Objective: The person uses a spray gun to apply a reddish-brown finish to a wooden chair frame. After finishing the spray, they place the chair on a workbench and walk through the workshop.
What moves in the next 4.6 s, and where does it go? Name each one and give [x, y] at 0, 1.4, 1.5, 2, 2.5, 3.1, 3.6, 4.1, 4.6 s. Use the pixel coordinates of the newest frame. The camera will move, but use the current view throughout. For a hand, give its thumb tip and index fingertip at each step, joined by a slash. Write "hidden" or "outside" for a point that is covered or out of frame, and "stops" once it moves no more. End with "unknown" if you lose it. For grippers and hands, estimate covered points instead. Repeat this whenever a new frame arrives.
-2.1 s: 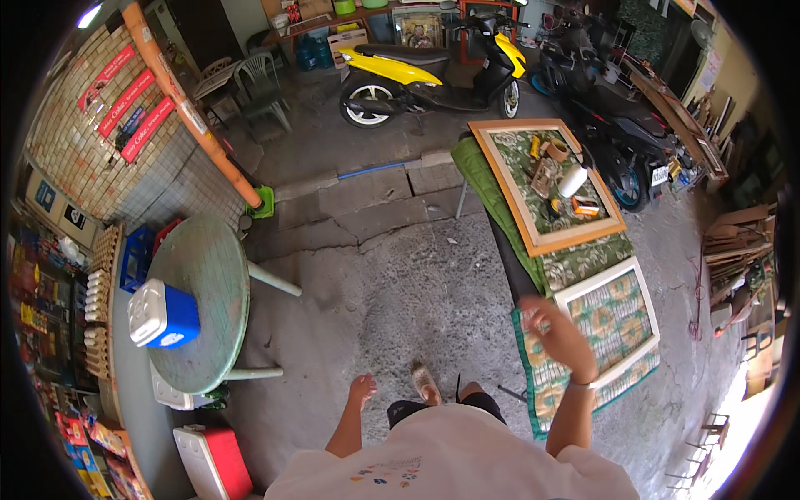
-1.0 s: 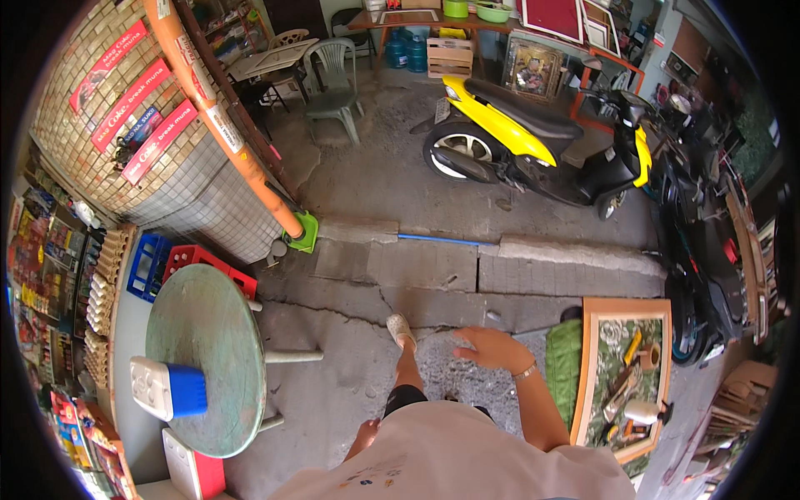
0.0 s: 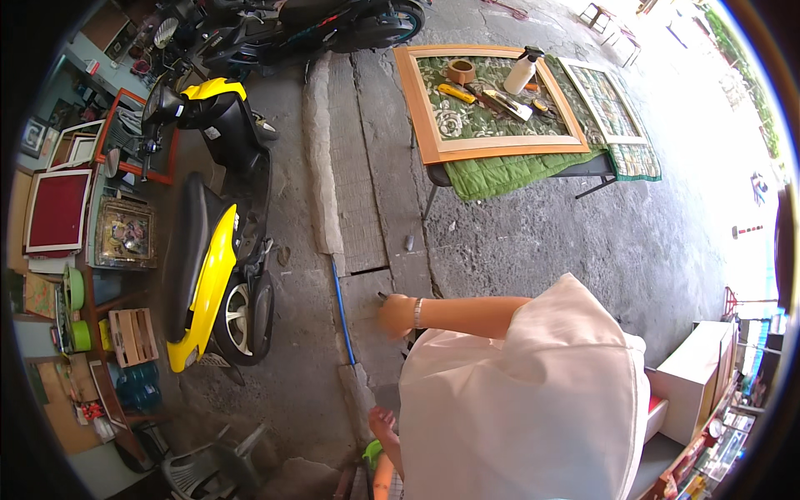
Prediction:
left hand: [372, 411]/[376, 406] [308, 457]/[312, 452] [306, 454]/[313, 450] [237, 451]/[242, 448] [205, 427]/[212, 429] [171, 403]/[177, 406] [136, 355]/[142, 358] [136, 321]/[141, 326] [113, 250]/[116, 255]
right hand: [392, 340]/[397, 327] [228, 441]/[225, 430] [218, 440]/[216, 430] [157, 416]/[156, 410] [176, 370]/[180, 367] [164, 355]/[170, 352] [154, 288]/[159, 292] [152, 282]/[157, 284] [142, 238]/[146, 242]

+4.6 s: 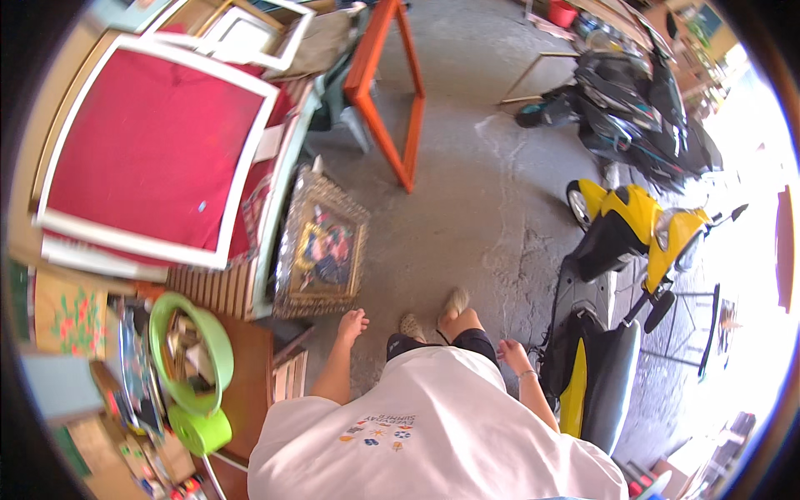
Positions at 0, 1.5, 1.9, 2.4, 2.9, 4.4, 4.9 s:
left hand: [362, 309]/[365, 317] [444, 75]/[442, 86] [452, 32]/[449, 39] [418, 14]/[419, 21] [351, 23]/[355, 25] [241, 42]/[244, 42] [202, 55]/[205, 56]
right hand: [500, 341]/[497, 345] [520, 105]/[521, 111] [510, 68]/[511, 70] [468, 3]/[469, 6] outside [267, 12]/[272, 11] [233, 26]/[238, 26]

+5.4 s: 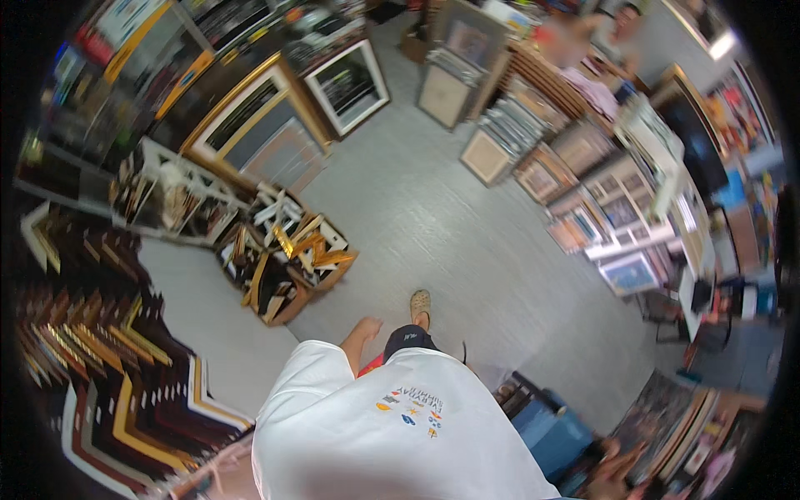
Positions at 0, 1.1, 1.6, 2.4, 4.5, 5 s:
left hand: [388, 321]/[379, 331] [455, 376]/[462, 377] [453, 396]/[459, 396] [394, 474]/[399, 466] outside outside
right hand: [478, 398]/[477, 405] [443, 242]/[451, 241] [446, 270]/[456, 267] [368, 396]/[375, 386] unknown

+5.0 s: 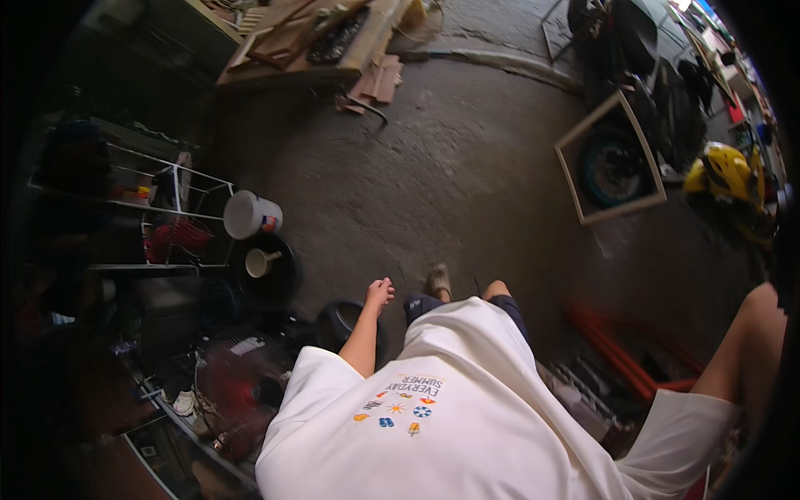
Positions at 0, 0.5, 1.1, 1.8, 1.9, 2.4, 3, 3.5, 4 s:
left hand: [388, 280]/[391, 286] [431, 211]/[432, 221] [448, 156]/[447, 169] [408, 71]/[412, 78] [409, 88]/[414, 97] [414, 76]/[411, 86] [418, 11]/[423, 17] outside unknown

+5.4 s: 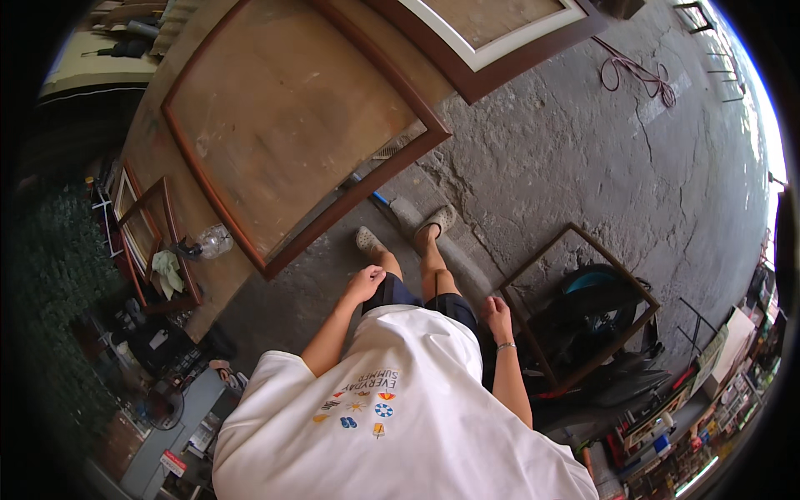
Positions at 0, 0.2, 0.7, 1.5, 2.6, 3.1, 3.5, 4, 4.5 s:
left hand: [385, 272]/[381, 270] [385, 262]/[383, 263] [335, 215]/[339, 200] [417, 251]/[414, 249] [535, 135]/[528, 135] [608, 118]/[601, 117] [639, 118]/[630, 117] [675, 109]/[669, 110] [649, 119]/[642, 116]
right hand: [490, 297]/[484, 299] [501, 294]/[495, 296] [512, 286]/[507, 288] [528, 271]/[522, 274] [586, 229]/[578, 234] [659, 218]/[652, 219] [630, 226]/[621, 230] [682, 210]/[676, 209] [687, 210]/[681, 212]

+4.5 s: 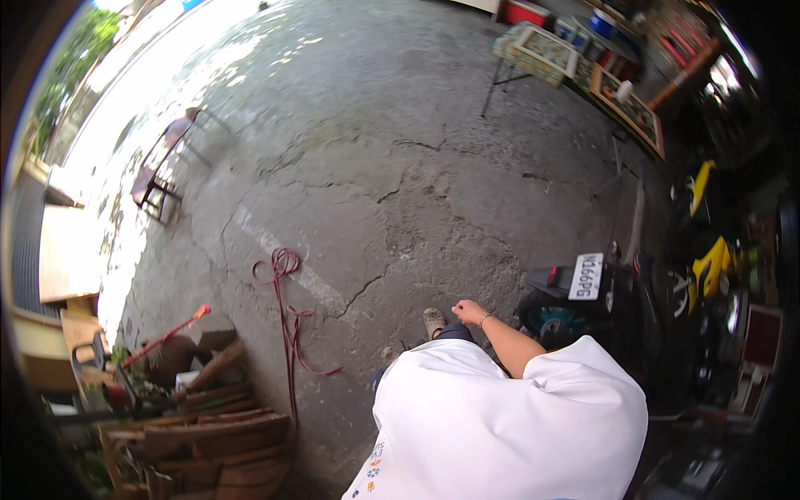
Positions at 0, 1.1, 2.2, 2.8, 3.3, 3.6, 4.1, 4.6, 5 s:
left hand: [385, 407]/[384, 407] [407, 356]/[397, 360] [453, 335]/[445, 334] unknown
right hand: [454, 309]/[459, 314] [462, 414]/[462, 414] [407, 438]/[403, 437] [452, 477]/[444, 475] [480, 497]/[472, 494] outside outside outside outside/[646, 499]

